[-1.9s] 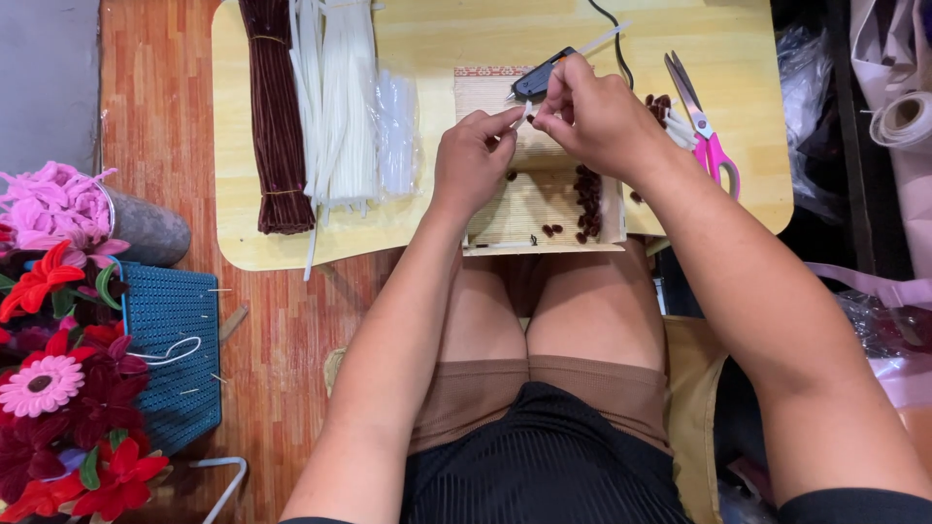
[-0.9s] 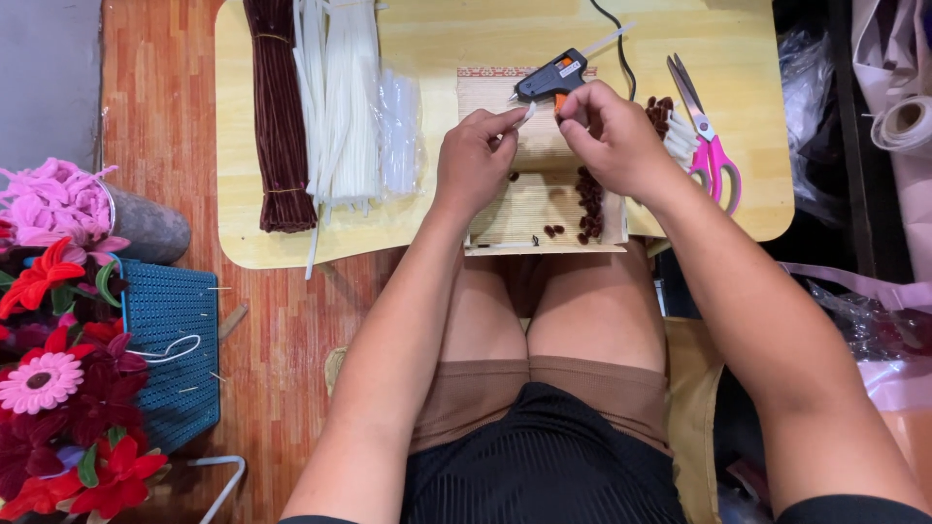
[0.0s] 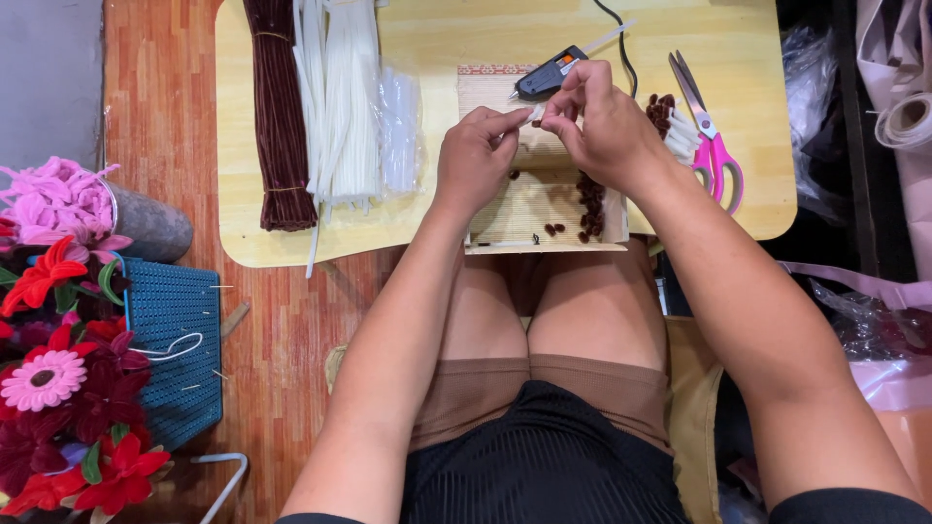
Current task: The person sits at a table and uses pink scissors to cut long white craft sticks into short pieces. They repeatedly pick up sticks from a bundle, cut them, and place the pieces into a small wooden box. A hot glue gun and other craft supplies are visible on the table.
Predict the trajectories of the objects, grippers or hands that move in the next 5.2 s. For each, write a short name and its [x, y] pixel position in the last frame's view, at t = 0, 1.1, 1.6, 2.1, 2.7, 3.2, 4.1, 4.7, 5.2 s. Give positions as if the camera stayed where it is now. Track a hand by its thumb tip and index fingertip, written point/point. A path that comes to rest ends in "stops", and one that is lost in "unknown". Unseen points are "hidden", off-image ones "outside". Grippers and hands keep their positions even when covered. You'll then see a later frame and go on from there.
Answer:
short white pipe cleaner piece: [534, 114] [535, 119] [534, 122] [533, 124] [533, 121] [533, 120] [537, 122] [659, 193] hidden
small brown pipe cleaner bud: [537, 124] [541, 119] [541, 122] [542, 122] [540, 128] [542, 115] [546, 104] [640, 194] [643, 197]
left hand: [512, 134]/[531, 112] [513, 134]/[535, 116] [512, 135]/[534, 121] [514, 133]/[533, 117] [513, 133]/[532, 116] [514, 131]/[532, 116] [523, 140]/[513, 108] [514, 128]/[515, 123] [508, 126]/[512, 121]
right hand: [547, 119]/[570, 86] [550, 112]/[576, 77] [546, 115]/[569, 83] [559, 104]/[550, 98] [539, 112]/[542, 124] [553, 98]/[551, 88] [533, 121]/[538, 110] [668, 188]/[671, 178] [540, 209]/[528, 187]

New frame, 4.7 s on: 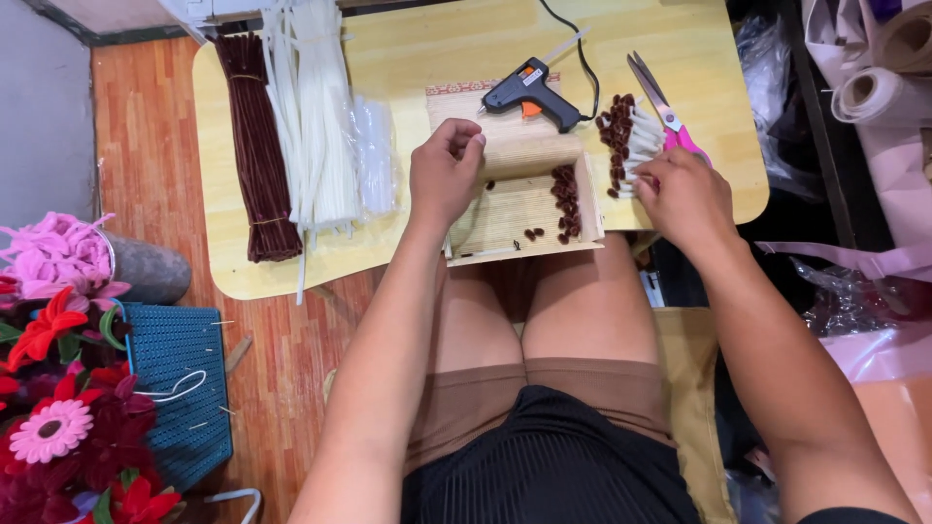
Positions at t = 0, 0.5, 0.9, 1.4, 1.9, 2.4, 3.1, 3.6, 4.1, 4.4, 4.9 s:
black hot glue gun: [529, 90] [529, 90] [529, 90] [521, 88] [524, 90] [517, 93] [532, 40] [519, 73] stops
left hand: [481, 141]/[482, 136] [475, 140]/[478, 135] [474, 142]/[480, 138] [440, 145]/[441, 110] [457, 148]/[444, 115] [458, 146]/[446, 114] [458, 146]/[447, 112] [458, 145]/[445, 112] [440, 137]/[442, 112] [338, 165]/[335, 147] [317, 159]/[316, 153]
right hand: [639, 184]/[640, 174] [513, 216]/[499, 196] [530, 225]/[532, 215] [529, 110]/[541, 79] [544, 115]/[550, 84] [540, 116]/[541, 89] [542, 76]/[562, 40] [523, 102]/[545, 58] [456, 195]/[458, 166] [385, 225]/[383, 194] [338, 287]/[330, 262]

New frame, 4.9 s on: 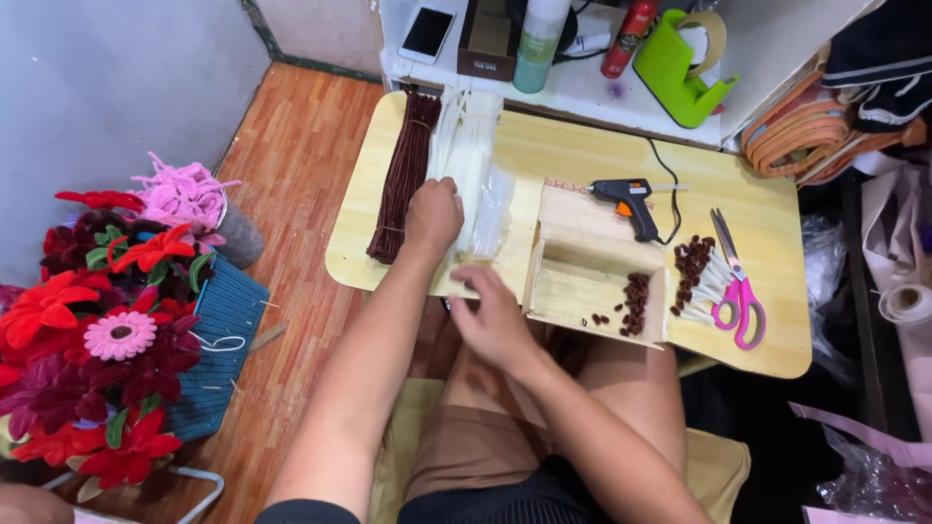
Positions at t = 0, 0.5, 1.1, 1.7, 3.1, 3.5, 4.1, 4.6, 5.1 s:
long white pipe cleaner: [423, 274] [423, 274] [423, 274] [418, 284] [440, 281] [438, 305] [460, 310] [552, 259] [514, 256]
small bunch of white pipe cleaners: hidden hidden hidden hidden [471, 200] [476, 217] [472, 226] [453, 220] hidden
left hand: [453, 199]/[451, 194] [436, 214]/[438, 226] [399, 283]/[400, 276] [421, 311]/[418, 301] [469, 188]/[477, 200] [497, 185]/[490, 195] [476, 190]/[483, 192] [471, 183]/[482, 192] [512, 200]/[494, 186]
right hand: [451, 298]/[452, 276] [456, 225]/[459, 195] [443, 225]/[454, 203] [416, 203]/[439, 212] [467, 240]/[459, 242] [464, 269]/[460, 275] [491, 256]/[456, 273] [546, 263]/[524, 267] [512, 244]/[499, 250]

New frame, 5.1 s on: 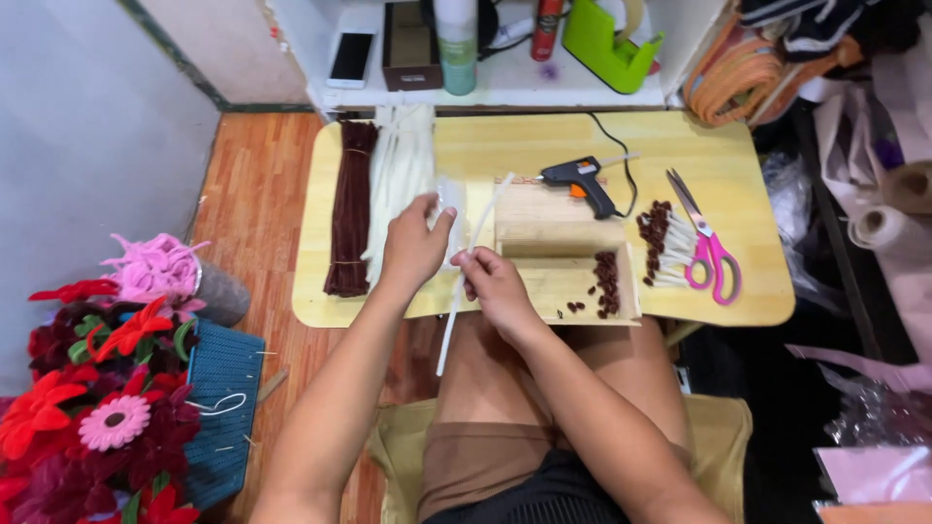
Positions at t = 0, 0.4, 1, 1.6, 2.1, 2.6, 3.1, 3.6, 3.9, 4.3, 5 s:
pink scissors: [706, 240] [706, 240] [709, 236] [746, 260] [604, 365] [545, 337] [537, 329] [545, 327] [542, 326] [536, 326] [538, 333]
long white pipe cleaner: [465, 266] [464, 248] [519, 258] [521, 271] [517, 269] [503, 284] [496, 285] [500, 285] [497, 288] [492, 285] [476, 282]
left hand: [451, 211]/[435, 199] [463, 232]/[473, 228] [507, 265]/[516, 265] [536, 265]/[536, 259] [536, 269]/[538, 262] [535, 287]/[538, 283] [526, 288]/[531, 286] [536, 291]/[540, 287] [532, 289]/[535, 288] [527, 285]/[530, 285] [524, 275]/[526, 270]
right hand: [461, 254]/[452, 262] [610, 247]/[618, 238] [713, 277]/[739, 254] [742, 292]/[772, 283] [606, 381]/[577, 383] [535, 358]/[532, 366] [527, 350]/[525, 360] [535, 344]/[531, 355] [531, 348]/[530, 359] [524, 345]/[527, 357] [533, 350]/[526, 361]

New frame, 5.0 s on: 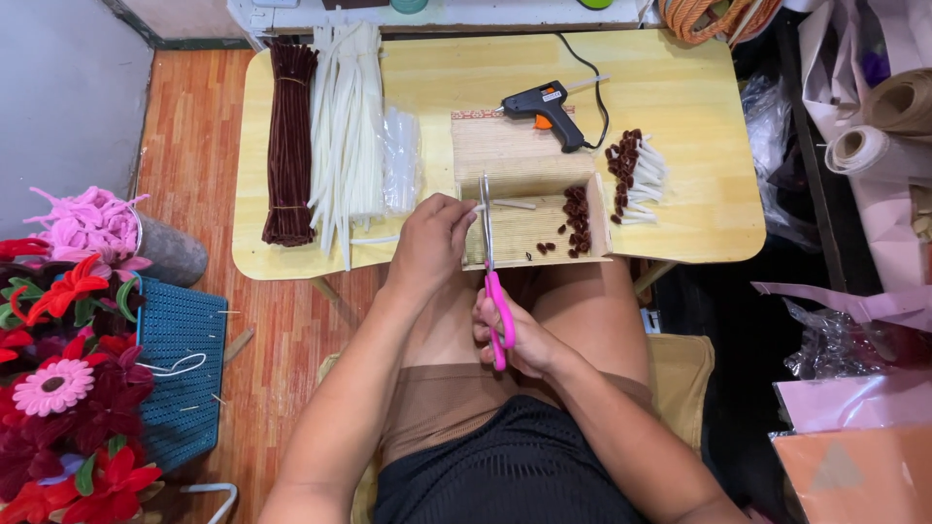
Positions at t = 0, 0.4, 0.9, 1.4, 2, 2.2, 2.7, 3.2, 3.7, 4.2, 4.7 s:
long white pipe cleaner: [422, 224] [435, 217] [444, 228] [424, 231] [430, 226] [459, 215] [470, 222] [468, 214] [465, 211] [479, 221] [478, 220]
left hand: [474, 214]/[477, 209] [460, 212]/[466, 204] [472, 224]/[477, 222] [475, 225]/[479, 224] [466, 222]/[470, 208] [458, 217]/[461, 211] [469, 226]/[477, 231] [464, 218]/[469, 215] [458, 222]/[467, 204] [473, 227]/[478, 223] [475, 227]/[478, 227]

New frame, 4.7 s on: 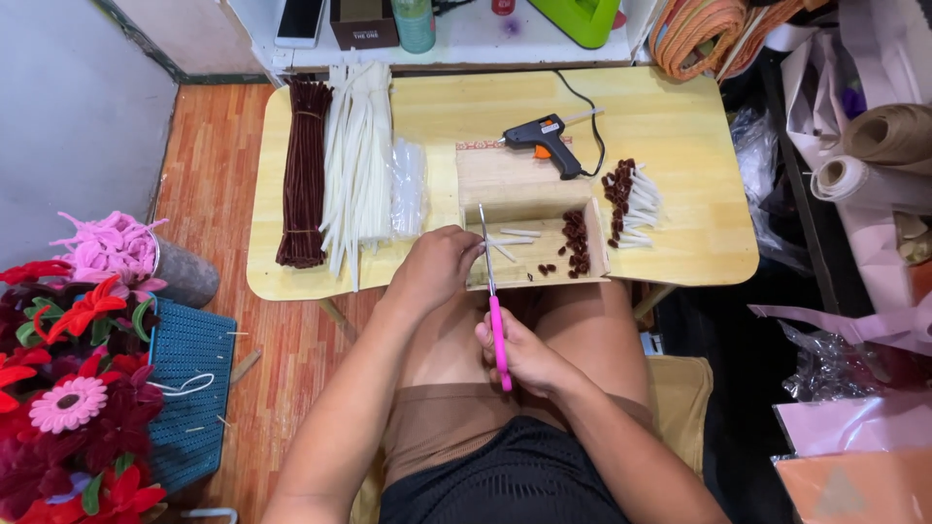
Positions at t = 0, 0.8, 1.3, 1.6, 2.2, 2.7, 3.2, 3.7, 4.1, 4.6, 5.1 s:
pink scissors: [494, 298] [495, 292] [518, 290] [512, 290] [509, 290] [502, 299] stops
long white pipe cleaner: hidden hidden hidden hidden [340, 191] [369, 201] [458, 236] [457, 250] [459, 251] [456, 253] [452, 248]
left hand: [478, 249]/[481, 249] [479, 247]/[479, 256] [477, 228]/[476, 192] [355, 198]/[352, 188] [337, 192]/[336, 193] [391, 202]/[391, 194] [459, 246]/[462, 222] [488, 247]/[492, 243] [486, 251]/[495, 251] [481, 251]/[490, 251] [475, 240]/[479, 239]
right hand: [473, 321]/[482, 332] [478, 312]/[484, 329] [510, 300]/[500, 316] [502, 302]/[496, 318] [498, 304]/[491, 319] [494, 322]/[482, 324] [484, 326]/[483, 330] [492, 324]/[485, 329] stops

